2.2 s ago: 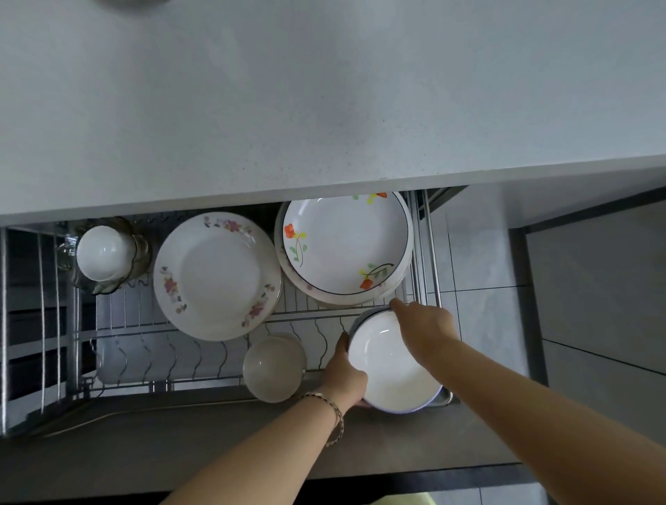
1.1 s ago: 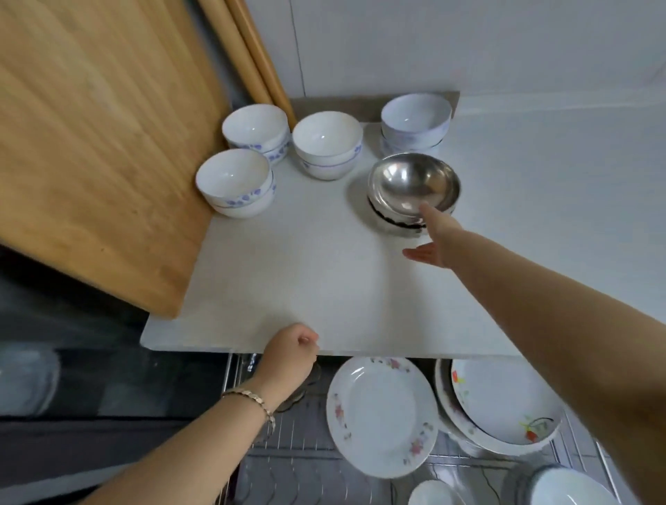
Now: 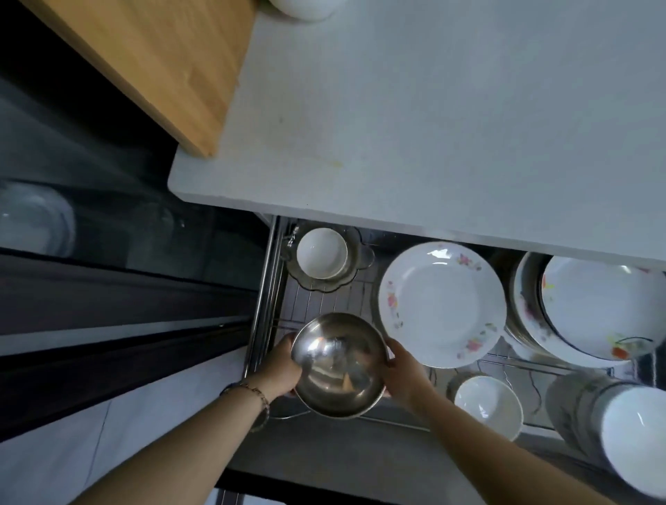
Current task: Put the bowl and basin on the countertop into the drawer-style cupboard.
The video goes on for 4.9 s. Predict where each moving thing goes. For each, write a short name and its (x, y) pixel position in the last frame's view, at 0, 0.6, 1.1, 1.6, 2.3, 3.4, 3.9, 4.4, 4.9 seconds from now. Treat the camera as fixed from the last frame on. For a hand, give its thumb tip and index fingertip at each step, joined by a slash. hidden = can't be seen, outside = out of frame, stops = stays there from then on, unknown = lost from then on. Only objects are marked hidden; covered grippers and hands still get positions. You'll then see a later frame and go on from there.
white bowl pair with blue flowers: (307, 7) (307, 7) (307, 7) (307, 7) (375, 89) (574, 432) (542, 425) (528, 419) (509, 407)
small cream bowl stack: (488, 406) (488, 406) (488, 406) hidden hidden (474, 406) (453, 403) (445, 403) (445, 401)
left hand: (310, 357)/(308, 341) (327, 358)/(325, 340) (328, 312)/(328, 294) (284, 67)/(304, 53) (313, 21)/(300, 25) (457, 389)/(455, 382) (426, 385)/(430, 377) (414, 387)/(413, 371) (411, 385)/(412, 370)
right hand: (368, 360)/(371, 340) (387, 365)/(386, 352) (390, 345)/(396, 335) outside/(373, 11) (420, 78)/(407, 70) (615, 385)/(584, 351) (551, 372)/(515, 348) (528, 362)/(492, 348) (506, 361)/(486, 336)

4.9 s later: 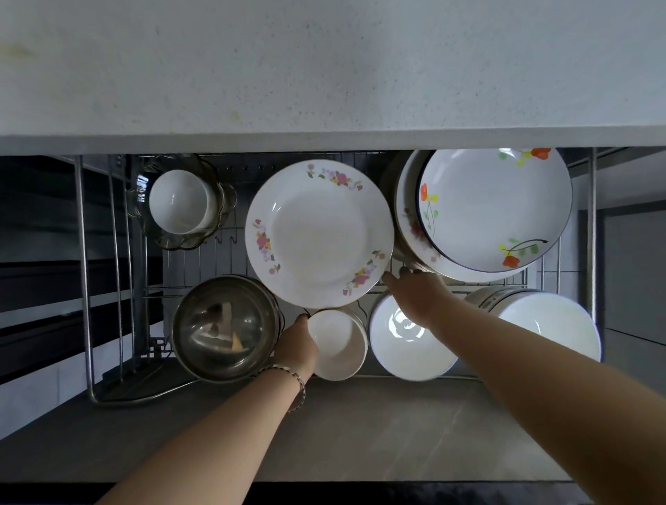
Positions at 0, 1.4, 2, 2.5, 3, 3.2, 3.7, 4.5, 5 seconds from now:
white bowl pair with blue flowers: (412, 336) hidden hidden hidden (508, 491) hidden hidden hidden hidden
white bowl pair with blue trim: outside outside outside outside (582, 335) (490, 370) (423, 343) (417, 342) (423, 351)
left hand: (302, 334)/(309, 317) (163, 117)/(197, 120) outside outside (427, 329)/(494, 243) (412, 366)/(436, 294) (379, 352)/(376, 321) (377, 321)/(382, 313) (346, 254)/(346, 252)
right hand: (401, 290)/(384, 265) (266, 113)/(251, 111) outside outside outside/(637, 288) (559, 343)/(517, 296) (464, 317)/(456, 300) (453, 296)/(444, 293) (432, 260)/(421, 251)

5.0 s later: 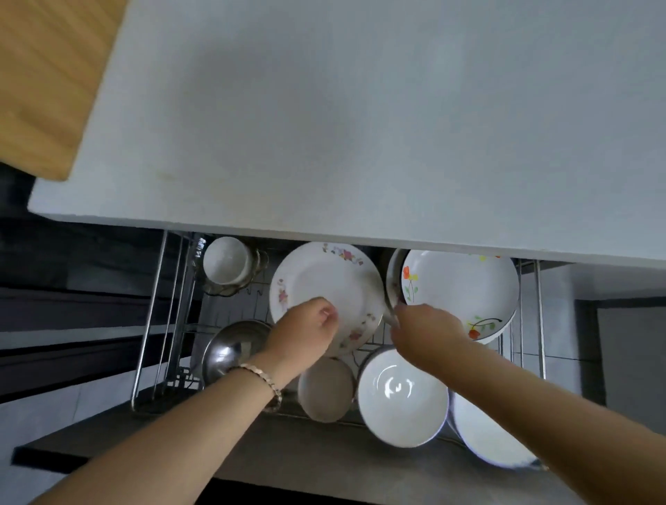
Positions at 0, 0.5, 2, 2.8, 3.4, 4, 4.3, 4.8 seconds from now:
white bowl pair with blue flowers: outside outside (379, 333) (406, 404) stops
left hand: (337, 311)/(339, 310) (128, 47)/(150, 56) (303, 282)/(336, 276) (365, 390)/(359, 366) (356, 319)/(358, 310) (270, 44)/(278, 41) (253, 47)/(265, 42) (285, 31)/(284, 44)
right hand: (398, 322)/(394, 315) (190, 24)/(199, 48) (446, 359)/(424, 354) (451, 416)/(444, 378) (461, 349)/(454, 331) outside outside (403, 26)/(406, 27)

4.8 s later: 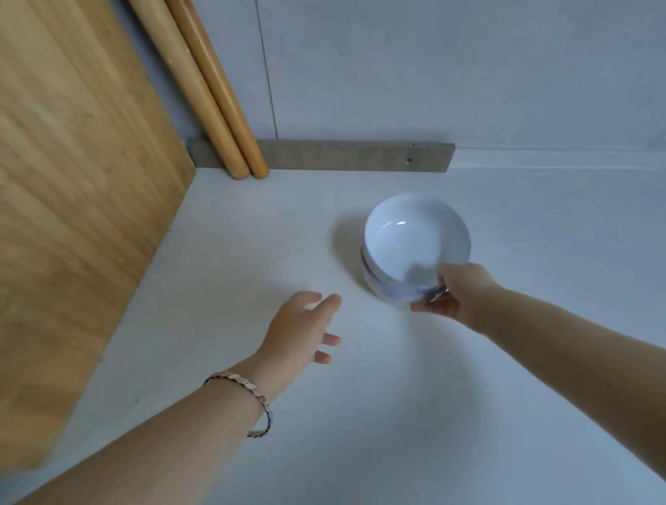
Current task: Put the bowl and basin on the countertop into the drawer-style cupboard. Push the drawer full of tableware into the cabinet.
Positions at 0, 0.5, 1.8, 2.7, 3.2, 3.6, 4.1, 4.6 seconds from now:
pale blue bowl pair: (415, 247) outside outside outside outside stops
left hand: (337, 295)/(327, 294) outside outside outside outside outside outside outside
right hand: (434, 281)/(429, 272) outside outside outside outside outside outside outside

